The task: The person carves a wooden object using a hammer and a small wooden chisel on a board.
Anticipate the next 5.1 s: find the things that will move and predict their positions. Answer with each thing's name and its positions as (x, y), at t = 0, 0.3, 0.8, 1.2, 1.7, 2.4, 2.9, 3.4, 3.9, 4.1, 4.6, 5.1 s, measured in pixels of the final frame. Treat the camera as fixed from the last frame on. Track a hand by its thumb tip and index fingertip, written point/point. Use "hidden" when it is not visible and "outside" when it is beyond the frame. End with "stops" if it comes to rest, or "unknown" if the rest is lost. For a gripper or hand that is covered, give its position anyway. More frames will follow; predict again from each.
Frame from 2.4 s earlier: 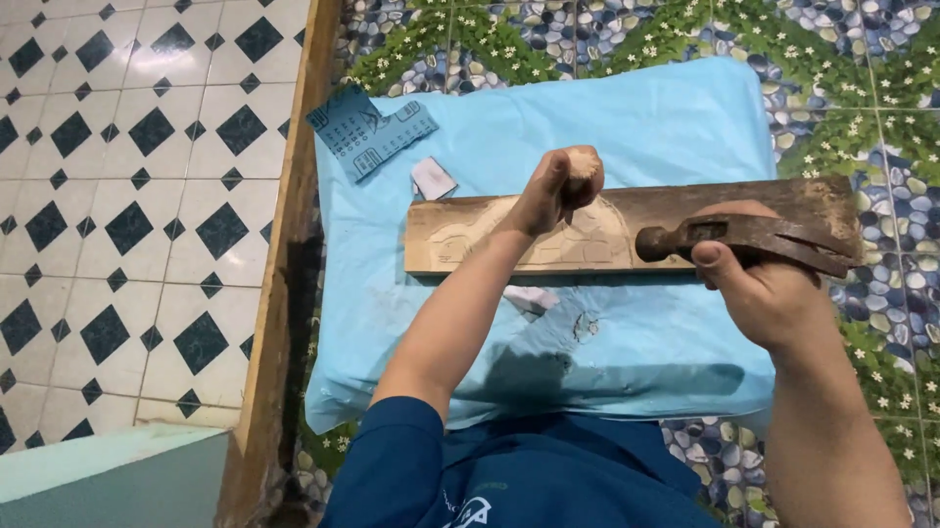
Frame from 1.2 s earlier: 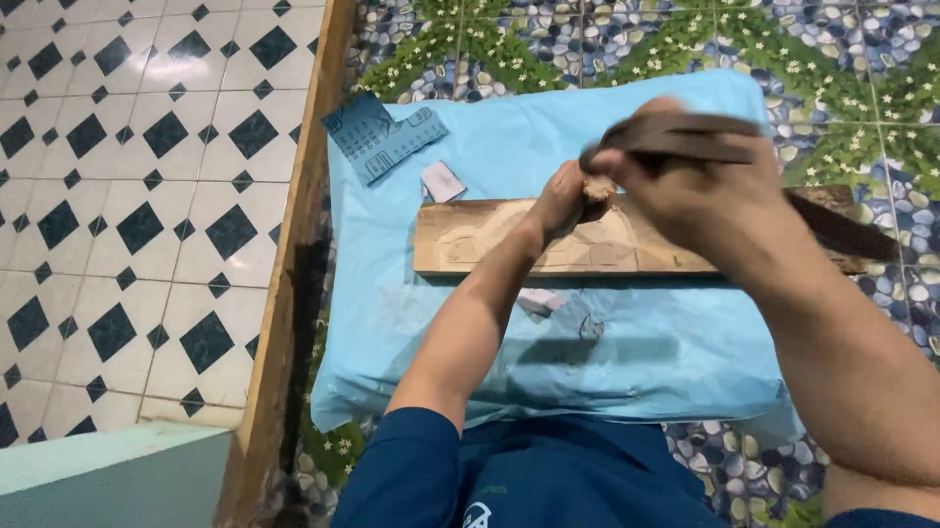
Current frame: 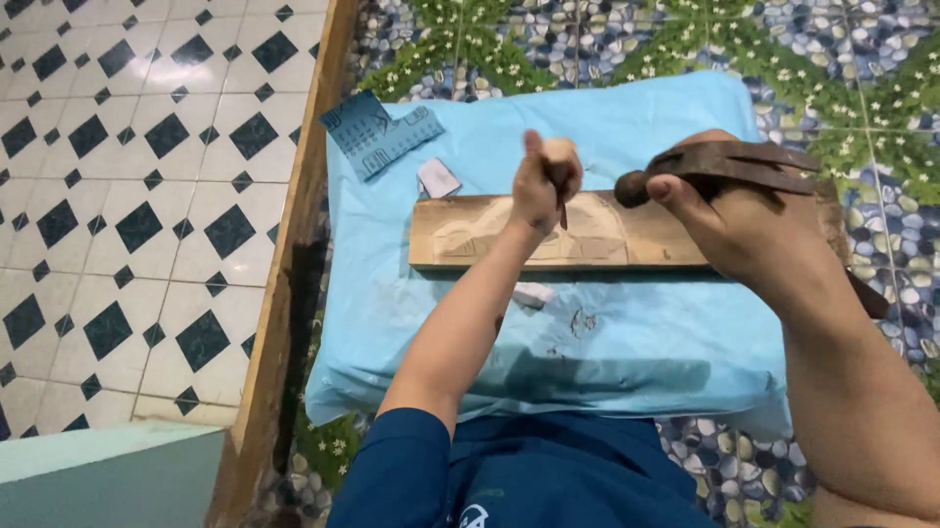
rusty claw hammer: (720, 164) (748, 166) (724, 165) (631, 129) (694, 116) (670, 111) (676, 113) (665, 119) (731, 131) (744, 139) (695, 123) (638, 106)
small wooden-handled chisel: (558, 176) (555, 154) (571, 164) (594, 196) (596, 179) (599, 175) (584, 167) (591, 178) (554, 146) (559, 149) (578, 155) (555, 182)
left hand: (535, 137)/(576, 156) (526, 123)/(574, 132) (548, 138)/(587, 163) (574, 145)/(590, 178) (584, 147)/(597, 171) (583, 150)/(598, 165) (574, 146)/(583, 165) (590, 148)/(598, 170) (547, 138)/(574, 135) (544, 138)/(574, 144) (564, 148)/(592, 160) (540, 143)/(563, 173)
right hand: (647, 175)/(672, 165) (681, 177)/(700, 179) (656, 176)/(674, 165) (570, 153)/(607, 136) (623, 129)/(654, 118) (602, 128)/(639, 108) (609, 134)/(636, 126) (600, 139)/(633, 130) (682, 155)/(685, 142) (687, 162)/(698, 143) (633, 149)/(646, 123) (567, 135)/(597, 112)

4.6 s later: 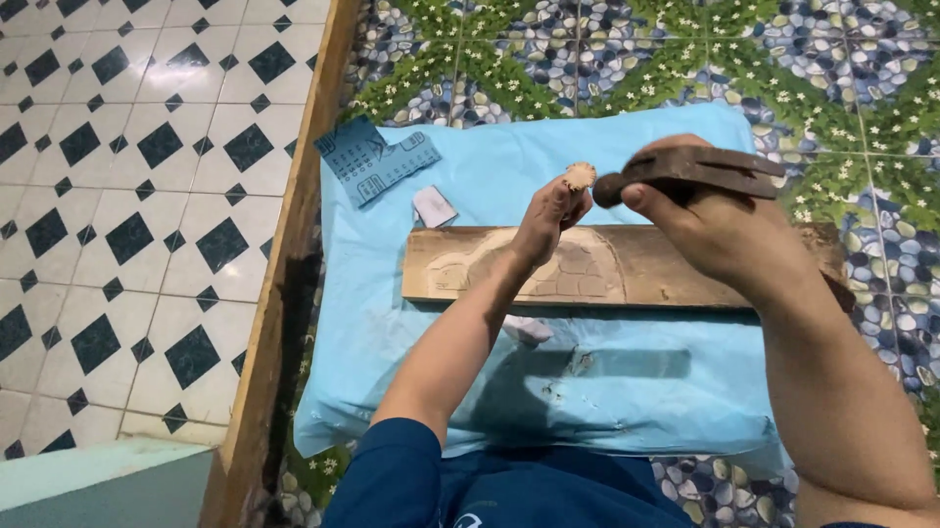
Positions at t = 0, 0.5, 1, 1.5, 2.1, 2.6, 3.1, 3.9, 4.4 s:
rusty claw hammer: (687, 170) (633, 152) (681, 166) (713, 189) (636, 186) (676, 180) (690, 186) (622, 134) (627, 130)
small wooden-handled chisel: (574, 191) (553, 216) (554, 189) (561, 204) (568, 229) (537, 195) (559, 190) (565, 195) (572, 194)
left hand: (561, 185)/(588, 195) (537, 179)/(560, 208) (536, 183)/(570, 196) (532, 177)/(564, 213) (553, 196)/(574, 228) (508, 190)/(540, 216) (536, 185)/(550, 208) (554, 187)/(574, 190) (563, 182)/(581, 198)
right hand: (628, 192)/(641, 167) (565, 178)/(593, 155) (623, 190)/(644, 157) (646, 214)/(663, 197) (580, 209)/(609, 195) (615, 206)/(640, 193) (628, 210)/(649, 201) (557, 160)/(575, 160) (560, 154)/(595, 141)

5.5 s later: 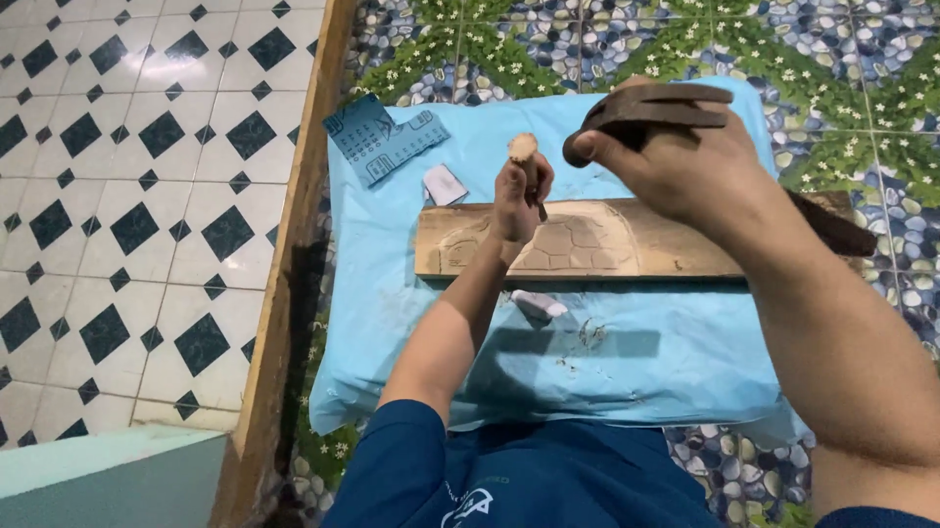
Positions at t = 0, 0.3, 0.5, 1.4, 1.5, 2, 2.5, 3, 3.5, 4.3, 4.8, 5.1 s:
rusty claw hammer: (643, 110) (637, 113) (633, 109) (630, 104) (624, 94) (588, 84) (609, 78) (611, 91) (612, 100) (597, 144) (604, 133) (605, 128)
small wooden-handled chisel: (529, 172) (531, 165) (530, 158) (535, 156) (544, 164) (547, 177) (555, 168) (542, 178) (555, 184) (540, 191) (541, 183) (537, 180)
left hand: (513, 169)/(541, 179) (526, 168)/(548, 152) (529, 165)/(547, 153) (544, 169)/(552, 158) (551, 174)/(557, 171) (562, 177)/(556, 160) (569, 185)/(562, 167) (546, 192)/(551, 157) (559, 174)/(572, 177) (548, 200)/(549, 182) (548, 181)/(550, 178) (544, 197)/(542, 180)
right hand: (583, 139)/(606, 143) (577, 138)/(603, 141) (568, 137)/(594, 140) (564, 131)/(583, 130) (559, 120)/(585, 119) (541, 115)/(567, 120) (551, 108)/(573, 120) (558, 120)/(577, 130) (552, 136)/(578, 131) (534, 168)/(586, 151) (542, 158)/(579, 122) (542, 156)/(574, 140)

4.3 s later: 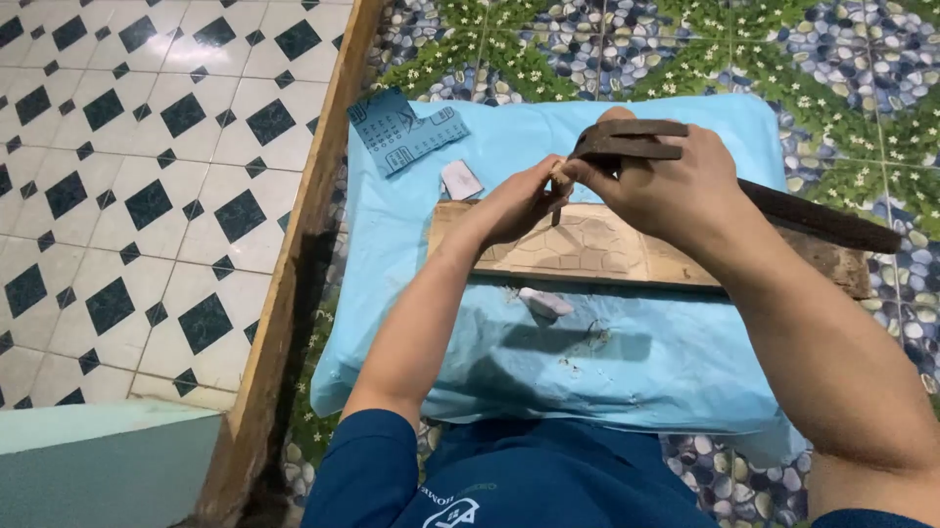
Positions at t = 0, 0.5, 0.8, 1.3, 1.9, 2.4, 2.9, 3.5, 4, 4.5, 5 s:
rusty claw hammer: (623, 144) (631, 133) (631, 128) (619, 151) (616, 149) (616, 158) (625, 161) (653, 165) (639, 147) (628, 146) (624, 154)
small wooden-handled chisel: (560, 189) (562, 181) (558, 179) (559, 196) (553, 194) (552, 190) (555, 205) (551, 207) (581, 195) (556, 197) (552, 201)
left hand: (567, 199)/(569, 182) (569, 179)/(570, 177) (563, 195)/(563, 178) (569, 169)/(568, 191) (565, 209)/(558, 186) (568, 210)/(564, 175) (563, 213)/(566, 187) (552, 226)/(558, 193) (572, 225)/(574, 215) (551, 224)/(565, 188) (549, 227)/(562, 200)
right hand: (559, 163)/(610, 151) (567, 154)/(606, 121) (568, 152)/(600, 139) (566, 166)/(598, 144) (559, 167)/(587, 150) (561, 183)/(594, 165) (571, 182)/(597, 163) (587, 193)/(615, 167) (579, 173)/(615, 153) (563, 174)/(596, 154) (564, 179)/(600, 152)

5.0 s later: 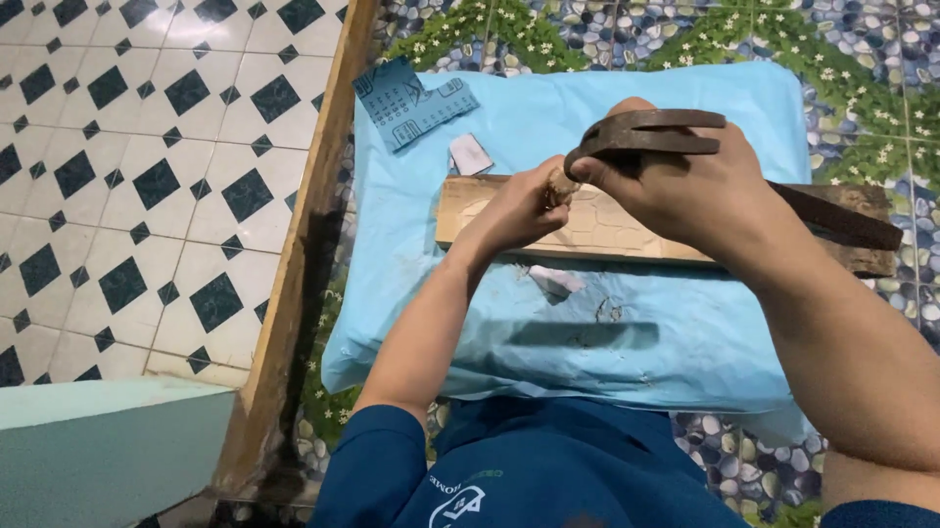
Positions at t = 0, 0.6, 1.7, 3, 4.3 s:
rusty claw hammer: (640, 135) (625, 140) (613, 148) (662, 123) (608, 132)
small wooden-handled chisel: (562, 185) (549, 189) (544, 187) (517, 178) (537, 186)
left hand: (559, 212)/(573, 184) (549, 215)/(562, 189) (539, 208)/(545, 199) (533, 198)/(527, 168) (555, 199)/(552, 178)
right hand: (577, 161)/(614, 133) (564, 165)/(601, 139) (557, 173)/(588, 157) (594, 151)/(622, 114) (540, 154)/(560, 133)

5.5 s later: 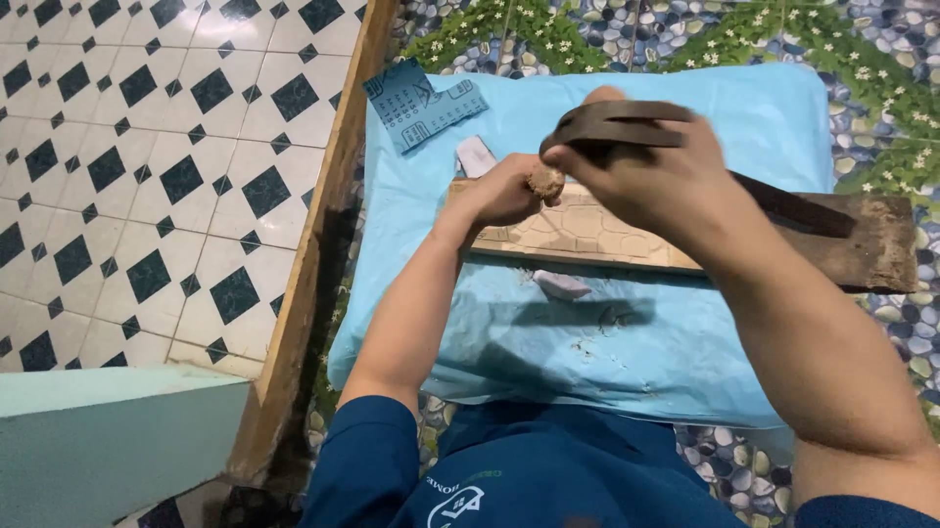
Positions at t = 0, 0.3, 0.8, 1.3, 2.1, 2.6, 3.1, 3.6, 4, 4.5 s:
rusty claw hammer: (614, 126) (612, 113) (579, 109) (748, 245) (751, 285) (693, 220) (649, 188) (661, 193) (588, 191) (597, 170)
small wooden-handled chisel: (545, 185) (532, 171) (522, 159) (515, 163) (496, 196) (498, 193) (485, 212) (482, 224) (516, 210) (511, 186)
left hand: (536, 199)/(559, 192) (535, 179)/(545, 185) (507, 174)/(530, 156) (507, 179)/(522, 153) (506, 215)/(507, 201) (490, 220)/(508, 202) (499, 232)/(501, 220) (494, 240)/(503, 227) (512, 227)/(535, 217) (509, 215)/(529, 193)
right hand: (551, 150)/(576, 130) (549, 142)/(566, 143) (532, 140)/(555, 134) (724, 243)/(724, 269) (723, 290)/(728, 287) (635, 241)/(648, 199) (581, 221)/(603, 182) (587, 223)/(607, 188) (529, 213)/(547, 183) (537, 196)/(553, 189)

